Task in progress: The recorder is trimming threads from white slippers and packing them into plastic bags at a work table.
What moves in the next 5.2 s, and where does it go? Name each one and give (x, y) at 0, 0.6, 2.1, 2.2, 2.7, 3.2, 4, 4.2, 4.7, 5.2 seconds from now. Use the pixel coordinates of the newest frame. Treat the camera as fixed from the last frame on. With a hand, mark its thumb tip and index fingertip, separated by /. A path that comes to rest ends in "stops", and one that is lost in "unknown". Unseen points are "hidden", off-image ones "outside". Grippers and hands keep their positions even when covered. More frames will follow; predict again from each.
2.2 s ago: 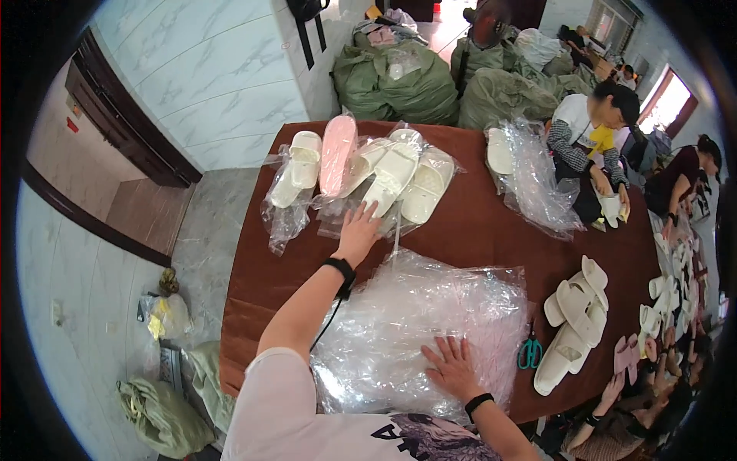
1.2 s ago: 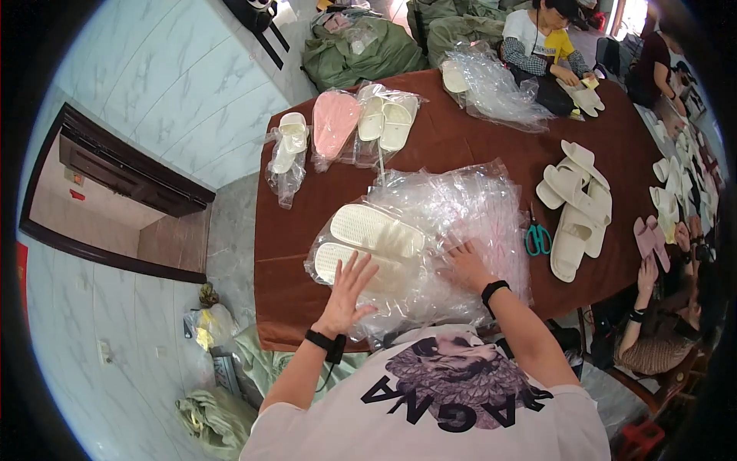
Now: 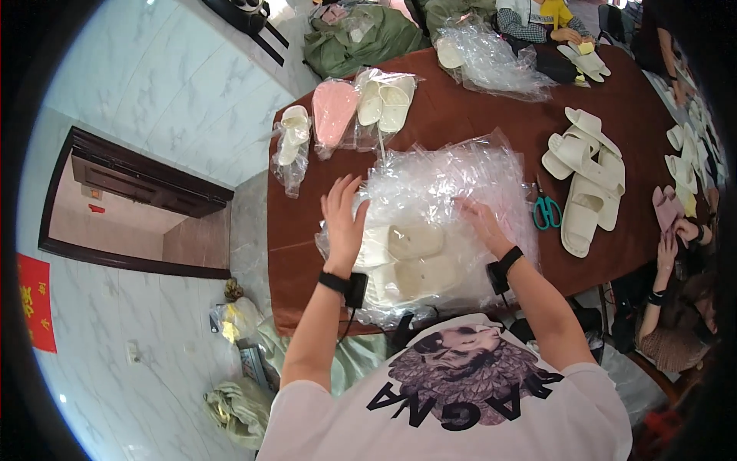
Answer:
pair of white slippers: (403, 263) (409, 263) (409, 263) (409, 263) (409, 263) (411, 260) (416, 254) (419, 253) (420, 260) (422, 258)
clear plastic bag: (409, 256) (422, 259) (418, 260) (417, 262) (427, 259) (425, 255) (427, 253) (425, 255) (429, 261) (431, 260)
left hand: (367, 204)/(359, 182) (370, 269)/(354, 254) stops
right hand: (459, 213)/(452, 199) (472, 216)/(481, 206) (459, 228)/(452, 223) (465, 219)/(460, 219) (451, 252)/(454, 243) (436, 266)/(429, 241) (443, 238)/(437, 220) (448, 235)/(444, 221) (463, 270)/(464, 261) (455, 235)/(456, 233)

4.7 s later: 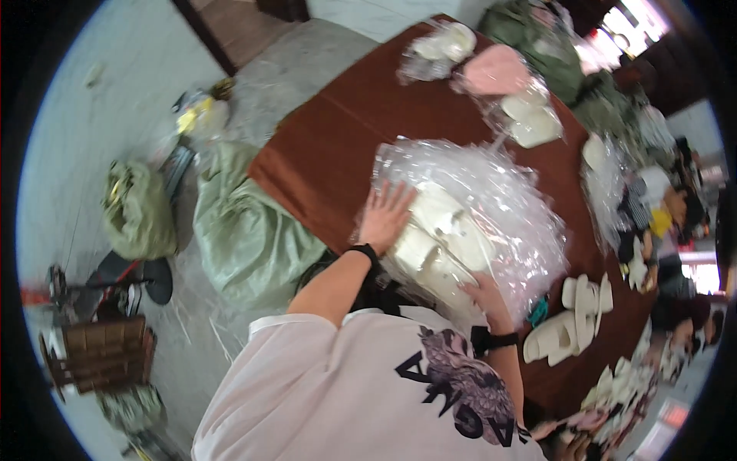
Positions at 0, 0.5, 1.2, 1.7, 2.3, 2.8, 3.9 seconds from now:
pair of white slippers: (443, 245) (449, 248) (603, 302) (456, 253) (460, 255) (445, 250) (445, 250)
teal scissors: (539, 309) (539, 309) (539, 309) (539, 309) (539, 309) (536, 304) (428, 262)
right hand: (461, 287)/(464, 280) (484, 259)/(482, 257) (610, 343)/(611, 337) (491, 269)/(489, 271) (491, 268)/(490, 274) (529, 315)/(545, 308) (434, 270)/(437, 252)

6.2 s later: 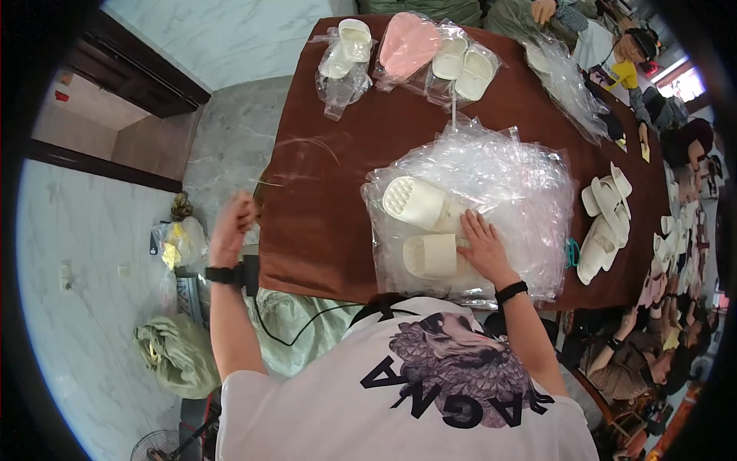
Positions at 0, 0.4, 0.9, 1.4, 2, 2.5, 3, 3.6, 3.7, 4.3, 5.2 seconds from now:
pair of white slippers: (435, 230) (429, 230) (434, 233) (458, 224) (469, 246) (572, 209) (620, 200) stops
pair of white slippers: (348, 48) (348, 48) (348, 48) (348, 48) (348, 48) (348, 48) (348, 48) (369, 50) (368, 50) (446, 126) (463, 224)
clear plastic bag: (343, 71) (343, 71) (343, 71) (343, 71) (343, 71) (343, 71) (343, 71) (367, 47) (363, 46) (485, 135) (471, 228)
left hand: (256, 196)/(256, 202) (214, 195)/(216, 198) (337, 179)/(335, 174) (387, 194)/(382, 185) (415, 194)/(415, 190) (424, 203)/(430, 200) (350, 121)/(343, 110) (362, 58)/(366, 58) (366, 54)/(371, 53) (463, 205)/(461, 181) (410, 218)/(413, 218)
right hand: (459, 250)/(463, 217) (449, 237)/(450, 223) (447, 245)/(447, 228) (493, 279)/(505, 244) (503, 316)/(500, 313) (575, 256)/(577, 253) (589, 222)/(591, 211) (562, 246)/(563, 236) (556, 236)/(557, 225) (497, 145)/(482, 138) (516, 264)/(506, 268)

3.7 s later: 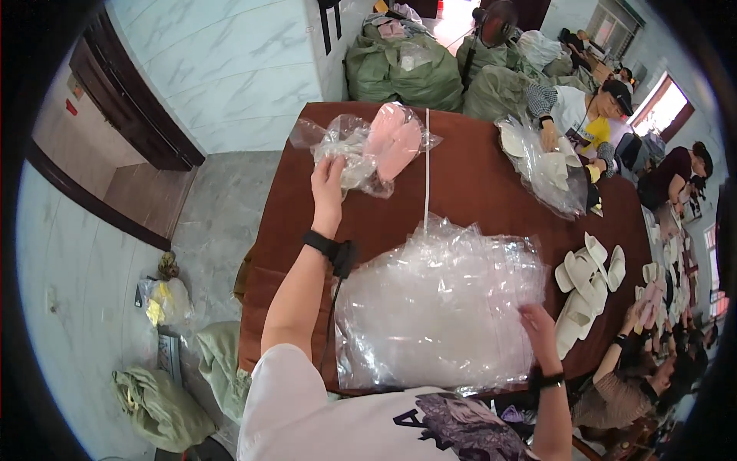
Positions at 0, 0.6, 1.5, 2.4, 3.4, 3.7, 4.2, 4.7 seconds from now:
pair of white slippers: (343, 150) (412, 235) (432, 319) (433, 328) (430, 332) (423, 330) stops
clear plastic bag: (337, 150) (447, 247) (440, 324) (438, 330) (433, 331) stops
left hand: (340, 160)/(345, 158) (420, 319)/(418, 298) (379, 317)/(384, 316) (392, 338)/(389, 326) (381, 315)/(380, 321) (365, 317)/(375, 319) (383, 326)/(382, 323) (385, 332)/(390, 332)
right hand: (523, 321)/(523, 311) (459, 250)/(446, 241) (484, 351)/(474, 355) (481, 347)/(468, 351) (533, 329)/(524, 329) (477, 340)/(473, 339) (478, 348)/(476, 344) (463, 330)/(458, 325)

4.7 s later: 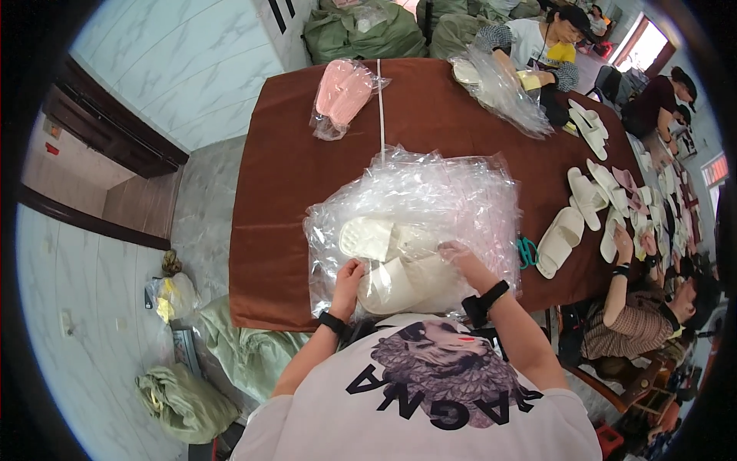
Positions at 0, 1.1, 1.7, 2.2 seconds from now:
pair of white slippers: (401, 263) (430, 263) (427, 254) (424, 265)
clear plastic bag: (403, 263) (357, 249) (381, 250) (393, 252)
left hand: (361, 266)/(366, 265) (326, 242)/(314, 231) (326, 256)/(327, 248) (370, 260)/(369, 230)
right hand: (439, 255)/(435, 252) (464, 244)/(465, 249) (469, 236)/(463, 234) (456, 239)/(460, 243)

